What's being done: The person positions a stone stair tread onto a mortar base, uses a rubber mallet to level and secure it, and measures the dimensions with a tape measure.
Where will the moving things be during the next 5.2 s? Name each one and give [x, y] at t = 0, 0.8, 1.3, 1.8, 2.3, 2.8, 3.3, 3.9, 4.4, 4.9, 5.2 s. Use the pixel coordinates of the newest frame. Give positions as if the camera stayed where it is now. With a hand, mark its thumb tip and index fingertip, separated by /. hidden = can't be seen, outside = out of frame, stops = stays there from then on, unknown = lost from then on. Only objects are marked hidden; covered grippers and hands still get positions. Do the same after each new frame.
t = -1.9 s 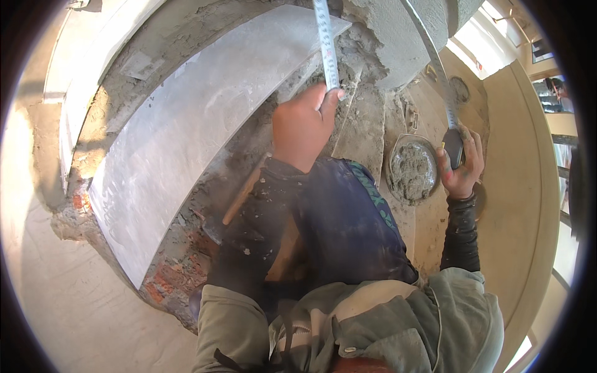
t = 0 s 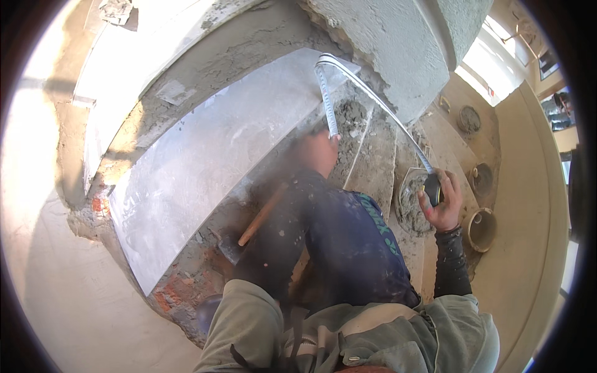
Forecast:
black and yellow tape measure: [432, 188] [435, 143] [436, 140] [436, 139] [438, 138] [374, 176] [212, 235] [192, 232] [182, 240] [180, 241] [162, 250]
left hand: [335, 140]/[326, 139] [302, 52]/[287, 54] [302, 48]/[289, 51] [305, 47]/[290, 52] [308, 46]/[296, 49] [188, 132]/[179, 134] [190, 303]/[191, 307] [198, 278]/[197, 279] [195, 278]/[193, 278] [193, 278]/[193, 278] [175, 292]/[174, 292]
right hand: [423, 190]/[437, 167] [418, 141]/[438, 117] [420, 137]/[440, 120] [423, 137]/[440, 115] [424, 134]/[442, 115] [382, 167]/[400, 128] [203, 266]/[181, 253] [183, 270]/[170, 258] [178, 273]/[165, 265] [178, 269]/[166, 261] [168, 252]/[154, 240]

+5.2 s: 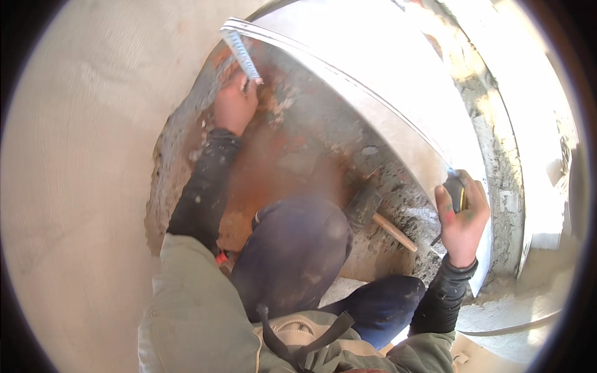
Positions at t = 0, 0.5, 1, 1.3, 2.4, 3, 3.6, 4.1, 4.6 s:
black and yellow tape measure: [454, 193] [459, 137] [439, 89] [429, 72] [432, 80] [444, 84] [358, 250] stops
rubber mallet with wooden handle: [378, 218] [378, 218] [378, 218] [378, 218] [378, 218] [378, 218] [378, 218] [376, 216] [508, 147]
left hand: [259, 80]/[254, 75] [388, 24]/[379, 20] [392, 2]/outside outside outside [362, 139]/[403, 97] [358, 119]/[407, 95] [356, 122]/[402, 82] [353, 119]/[400, 81]
right hand: [443, 189]/[457, 172] [455, 128]/[456, 127] [445, 76]/[441, 87] [437, 65]/[445, 80] [433, 73]/[451, 73] [427, 83]/[450, 73] [339, 257]/[360, 237] [395, 232]/[402, 228] [482, 202]/[475, 193]

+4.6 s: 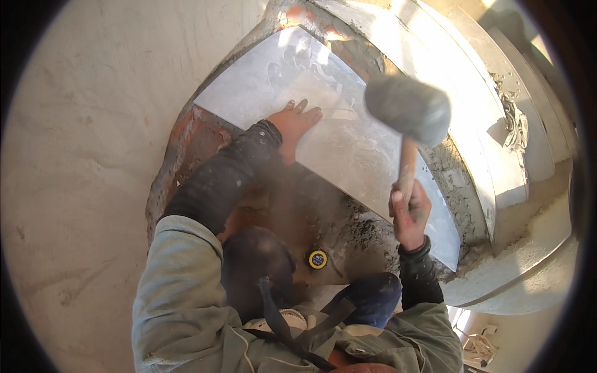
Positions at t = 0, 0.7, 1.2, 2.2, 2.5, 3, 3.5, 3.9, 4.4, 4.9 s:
rubber mallet with wooden handle: [408, 140] [388, 5] [398, 2] [368, 16] [351, 38] [343, 26] [334, 56] [331, 40] [336, 26] [352, 15]
left hand: [287, 157]/[319, 113] [283, 156]/[317, 115] [282, 157]/[316, 115] [288, 153]/[325, 113] [286, 159]/[325, 119] [284, 154]/[323, 117] [280, 159]/[321, 118] [265, 147]/[303, 106] stops
right hand: [397, 192]/[394, 187] [368, 19]/[377, 31] [379, 16]/[382, 28] [359, 34]/[366, 47] [351, 58]/[361, 65] [339, 62]/[349, 59] [339, 84]/[349, 87] [343, 70]/[349, 86] [331, 57]/[338, 52] [349, 29]/[352, 40]

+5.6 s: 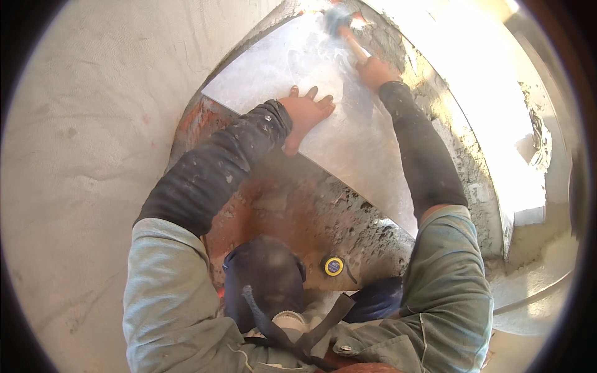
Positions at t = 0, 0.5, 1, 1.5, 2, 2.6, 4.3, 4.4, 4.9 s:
black and yellow tape measure: [333, 266] [333, 266] [333, 266] [333, 266] [333, 266] [333, 266] [386, 295] [390, 298] [433, 347]
rubber mallet with wooden handle: [347, 35] [364, 11] [350, 40] [331, 237] [316, 231] stops
left hand: [283, 146]/[329, 104] [279, 145]/[325, 103] [281, 146]/[328, 101] [282, 144]/[329, 99] [348, 182]/[382, 157] [343, 181]/[379, 156] [385, 298]/[394, 281] [389, 300]/[399, 284] [459, 195]/[460, 192]
right hand: [367, 30]/[372, 32] [359, 30]/[363, 36] [363, 63]/[375, 82] [354, 276]/[363, 273] [388, 249]/[395, 253] [457, 281]/[444, 269] [372, 307]/[405, 279] [377, 310]/[411, 282] [418, 341]/[430, 338]

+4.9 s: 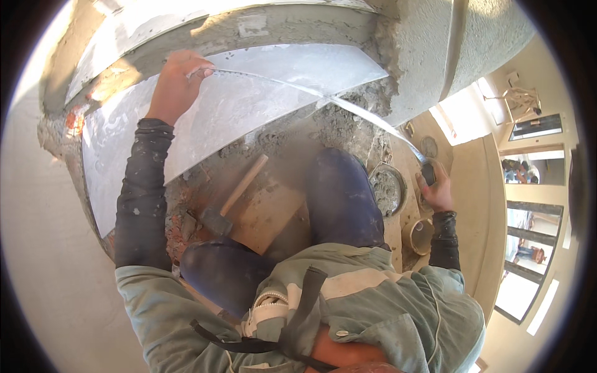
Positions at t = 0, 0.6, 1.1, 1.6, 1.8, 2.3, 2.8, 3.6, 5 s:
black and yellow tape measure: [428, 173] [438, 133] [430, 134] [427, 132] [424, 132] [424, 132] [422, 129] [425, 132] [150, 5]
left hand: [215, 71]/[215, 66] [342, 54]/[332, 48] [343, 51]/[331, 45] [343, 51]/[332, 45] [341, 50]/[332, 46] [338, 48]/[334, 44] [340, 47]/[336, 45] [338, 46]/[333, 44] [103, 113]/[103, 117]
right hand: [420, 173]/[428, 158] [430, 124]/[442, 124] [423, 123]/[439, 112] [419, 121]/[436, 112] [418, 120]/[434, 112] [416, 122]/[434, 112] [414, 120]/[431, 111] [415, 120]/[431, 114] [133, 26]/[133, 8]

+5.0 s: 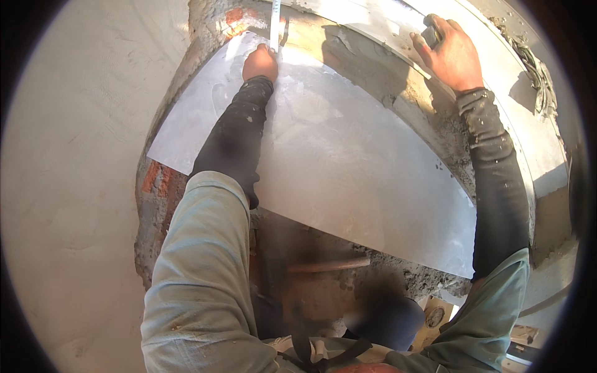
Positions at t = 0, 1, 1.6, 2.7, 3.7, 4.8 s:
black and yellow tape measure: [432, 35] [394, 12] [389, 10] [397, 14] hidden hidden
left hand: [269, 51]/[264, 54] [257, 43]/[253, 44] [262, 37]/[252, 37] [256, 42]/[241, 28] [268, 44]/[248, 23] [267, 42]/[245, 27]
right hand: [416, 36]/[428, 21] [382, 15]/[395, 13] [380, 15]/[392, 13] [386, 20]/[397, 21] [379, 15]/[391, 14] [375, 11]/[386, 10]

